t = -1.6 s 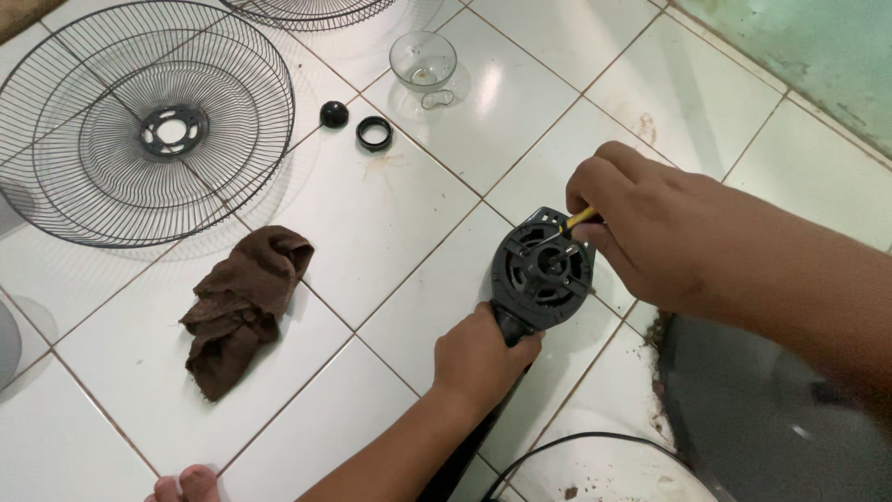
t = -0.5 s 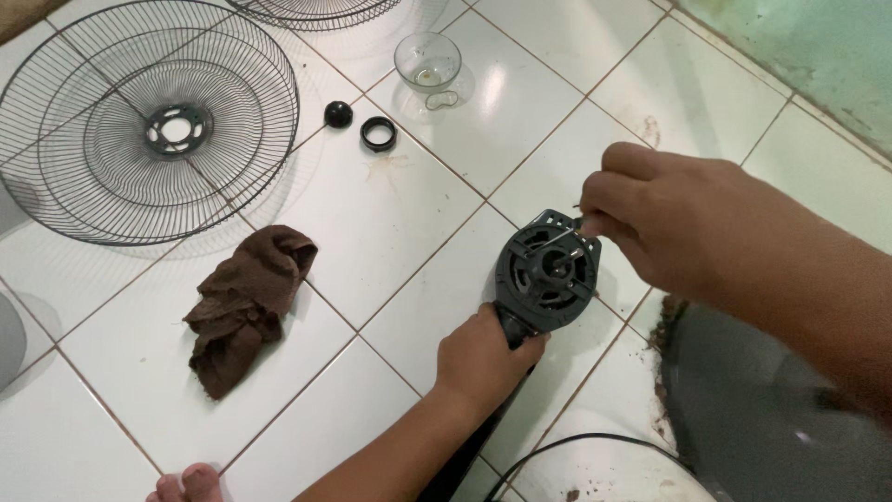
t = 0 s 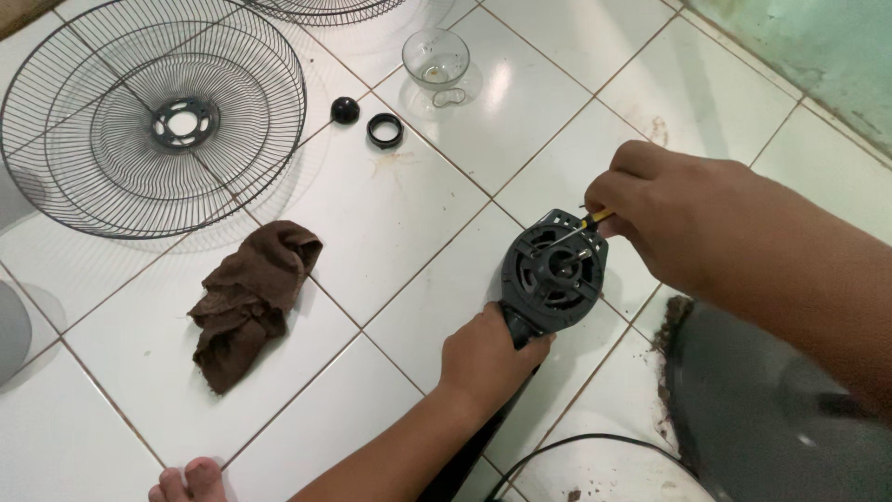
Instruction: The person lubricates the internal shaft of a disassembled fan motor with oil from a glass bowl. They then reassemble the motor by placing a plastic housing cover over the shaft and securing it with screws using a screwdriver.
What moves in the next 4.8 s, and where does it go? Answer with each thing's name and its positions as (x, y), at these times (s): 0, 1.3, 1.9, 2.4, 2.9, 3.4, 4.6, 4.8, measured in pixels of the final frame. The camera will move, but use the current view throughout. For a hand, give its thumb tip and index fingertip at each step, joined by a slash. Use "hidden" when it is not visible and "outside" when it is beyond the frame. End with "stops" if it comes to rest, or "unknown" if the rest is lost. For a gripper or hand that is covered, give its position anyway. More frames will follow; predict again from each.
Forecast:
yellow and black screwdriver: (588, 222) (571, 243) (563, 233) (695, 225) (696, 281) (680, 280) (634, 274) (647, 271)
left hand: (549, 340)/(505, 334) (547, 341)/(511, 329) (553, 337)/(515, 329) (541, 335)/(517, 323) (517, 331)/(500, 310) stops
right hand: (615, 231)/(607, 211) (675, 260)/(614, 231) (579, 243)/(595, 247) (707, 238)/(709, 233) (707, 301)/(705, 281) (689, 301)/(686, 280) (644, 296)/(652, 262) (687, 287)/(641, 248)

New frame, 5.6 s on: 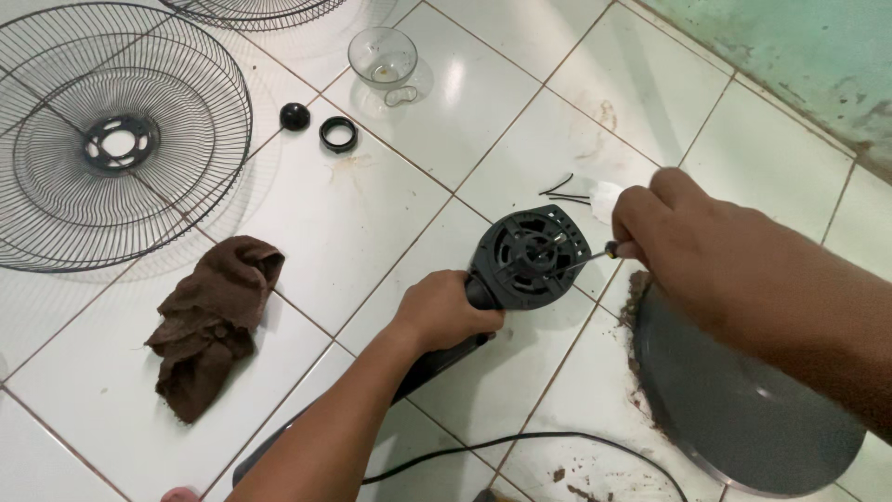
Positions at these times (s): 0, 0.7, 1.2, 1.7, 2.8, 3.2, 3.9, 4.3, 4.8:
yellow and black screwdriver: (606, 252) (608, 255) (594, 252) (598, 250) (601, 246) (601, 250) (610, 262) (589, 264) (588, 254)
right hand: (631, 262)/(647, 249) (629, 258)/(652, 247) (598, 256)/(594, 226) (629, 262)/(636, 244) (622, 255)/(624, 230) (622, 259)/(618, 237) (629, 283)/(625, 259) (622, 280)/(664, 273) (688, 302)/(652, 255)

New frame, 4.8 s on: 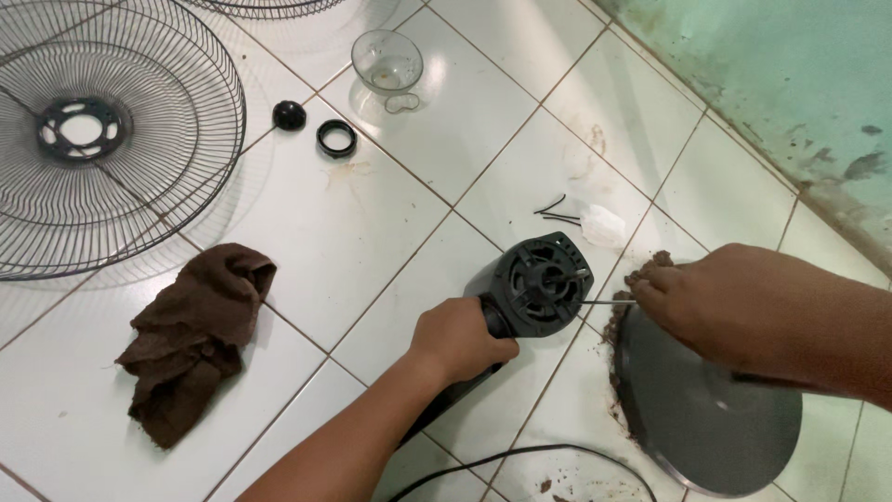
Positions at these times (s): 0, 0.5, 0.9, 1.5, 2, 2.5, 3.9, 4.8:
yellow and black screwdriver: (623, 301) (615, 302) (638, 312) (600, 382) (553, 411) stops
black fan motor with neck: (535, 289) (537, 286) (537, 288) (529, 292) (527, 287) (526, 284) (523, 279) (519, 274)
right hand: (704, 347)/(667, 296) (624, 313)/(647, 325) (637, 314)/(654, 316) (600, 390)/(602, 389) (603, 286)/(549, 259) (573, 278)/(556, 258) (554, 270)/(575, 263) (548, 255)/(570, 263)

